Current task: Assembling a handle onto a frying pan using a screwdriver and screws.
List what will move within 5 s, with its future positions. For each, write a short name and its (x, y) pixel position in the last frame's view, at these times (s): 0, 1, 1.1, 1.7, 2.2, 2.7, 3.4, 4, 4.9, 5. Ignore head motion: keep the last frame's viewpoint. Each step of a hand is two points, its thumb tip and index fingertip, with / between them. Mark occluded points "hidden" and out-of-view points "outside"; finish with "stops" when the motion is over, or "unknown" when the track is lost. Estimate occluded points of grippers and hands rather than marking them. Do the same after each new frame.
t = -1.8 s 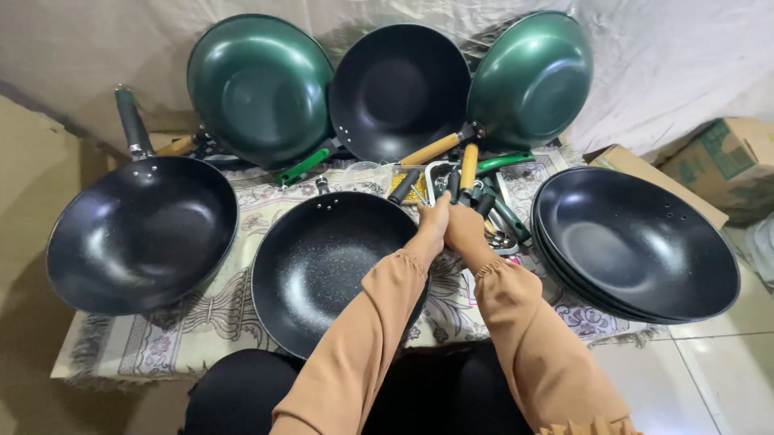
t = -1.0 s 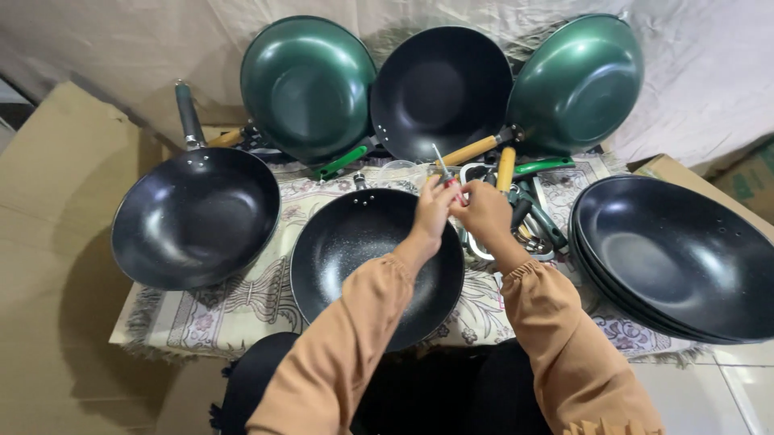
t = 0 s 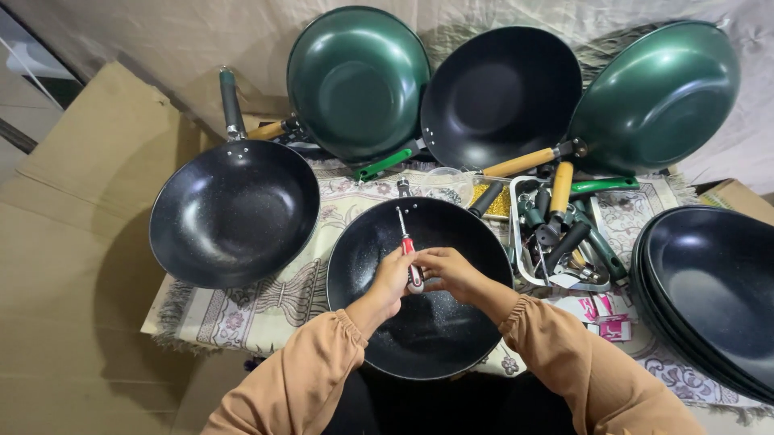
right hand: (410, 257)/(410, 261) (410, 256)/(409, 257) (411, 256)/(410, 256) (401, 273)/(407, 256) (407, 266)/(409, 249) (403, 271)/(408, 250) (405, 267)/(410, 248) (415, 259)/(414, 242) (414, 263)/(415, 248) (409, 265)/(416, 249)

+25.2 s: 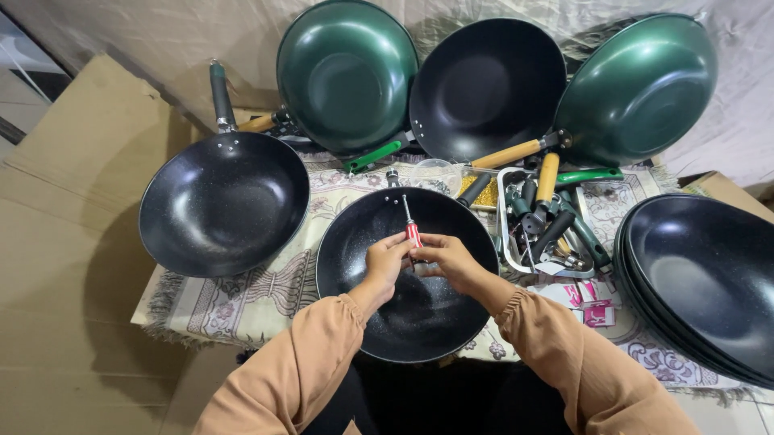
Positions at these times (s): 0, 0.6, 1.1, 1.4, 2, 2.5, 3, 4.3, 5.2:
small screwdriver with red and white striped handle: (412, 232) (413, 231) (413, 230) (412, 231) (411, 231) (412, 232) (413, 232) (509, 213) (518, 227)
left hand: (414, 240)/(404, 233) (408, 235)/(409, 232) (411, 236)/(408, 231) (409, 236)/(408, 232) (411, 238)/(408, 232) (414, 239)/(405, 233) (416, 240)/(413, 233) (513, 216)/(506, 214) (508, 231)/(512, 218)
right hand: (407, 254)/(414, 237) (409, 247)/(415, 234) (407, 253)/(413, 237) (408, 253)/(413, 236) (407, 255)/(416, 236) (407, 255)/(417, 237) (406, 253)/(415, 238) (512, 230)/(515, 214) (516, 249)/(530, 231)

